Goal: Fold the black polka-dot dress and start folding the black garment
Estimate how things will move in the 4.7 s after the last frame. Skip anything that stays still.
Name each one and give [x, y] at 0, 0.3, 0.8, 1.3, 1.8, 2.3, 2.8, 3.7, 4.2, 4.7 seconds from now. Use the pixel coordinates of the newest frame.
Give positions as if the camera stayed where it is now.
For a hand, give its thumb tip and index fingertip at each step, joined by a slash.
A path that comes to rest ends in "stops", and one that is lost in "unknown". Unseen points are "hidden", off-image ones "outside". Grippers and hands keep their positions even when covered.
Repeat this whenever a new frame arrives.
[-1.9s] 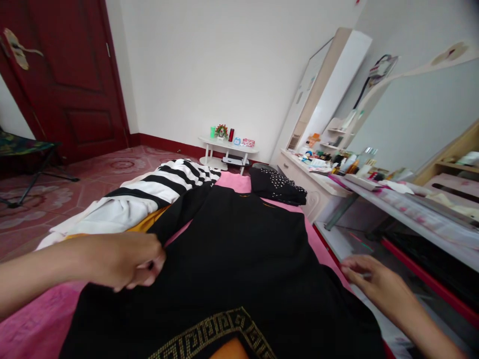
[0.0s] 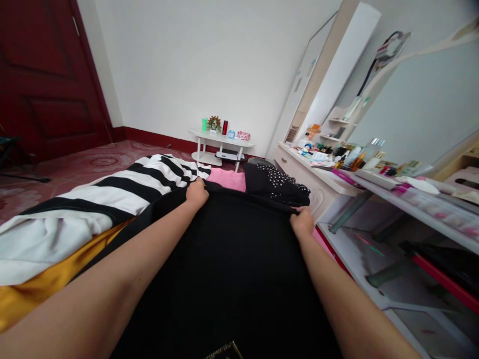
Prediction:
black long-sleeved garment with gold-trimmed neckline: [232, 269] [233, 269] [240, 279] [240, 279] [240, 279] [235, 280] [230, 282] [232, 291] [226, 291] [238, 286]
left hand: [205, 189]/[204, 183] [220, 200]/[215, 192] [248, 214]/[250, 206] [247, 225]/[245, 214] [242, 242]/[244, 226] [241, 238]/[240, 227] [207, 209]/[206, 203] [218, 220]/[211, 205] [218, 220]/[215, 212] [247, 262]/[254, 245]
right hand: [295, 213]/[299, 208] [280, 215]/[286, 211] [254, 212]/[259, 206] [252, 219]/[258, 211] [266, 259]/[267, 241] unknown

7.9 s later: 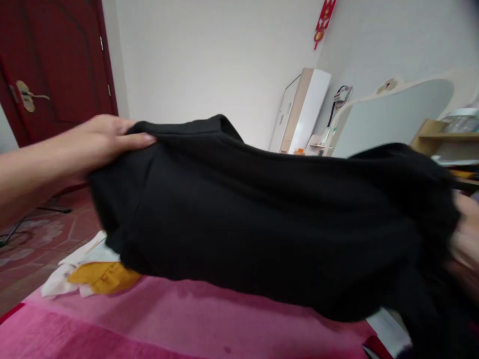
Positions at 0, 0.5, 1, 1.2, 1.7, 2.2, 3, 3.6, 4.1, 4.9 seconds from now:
black long-sleeved garment with gold-trimmed neckline: [247, 252] [254, 243] [248, 242] [251, 235] [246, 254] [251, 258] [251, 258] [245, 257] [243, 238] [243, 263]

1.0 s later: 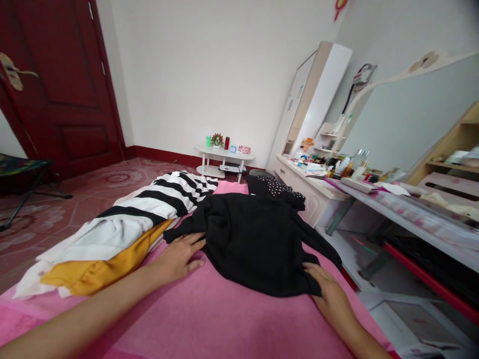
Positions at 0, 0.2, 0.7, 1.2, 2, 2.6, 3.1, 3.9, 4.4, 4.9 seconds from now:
black long-sleeved garment with gold-trimmed neckline: [251, 239] [254, 233] [248, 255] [252, 256] [253, 258] [246, 256] [245, 237] [244, 266] [241, 280] [239, 286]
left hand: [201, 259]/[212, 241] [207, 241]/[214, 239] [205, 243]/[206, 240] [226, 261]/[227, 254] [226, 263]/[227, 255] [164, 306]/[181, 298] [194, 274]/[198, 258] [180, 292]/[189, 277] unknown
right hand: [308, 285]/[300, 272] [305, 262]/[299, 258] [347, 266]/[346, 259] [336, 254]/[338, 258] [312, 251]/[310, 240] outside/[300, 356] [318, 292]/[304, 276] [368, 302]/[350, 284] [357, 340]/[338, 329] outside

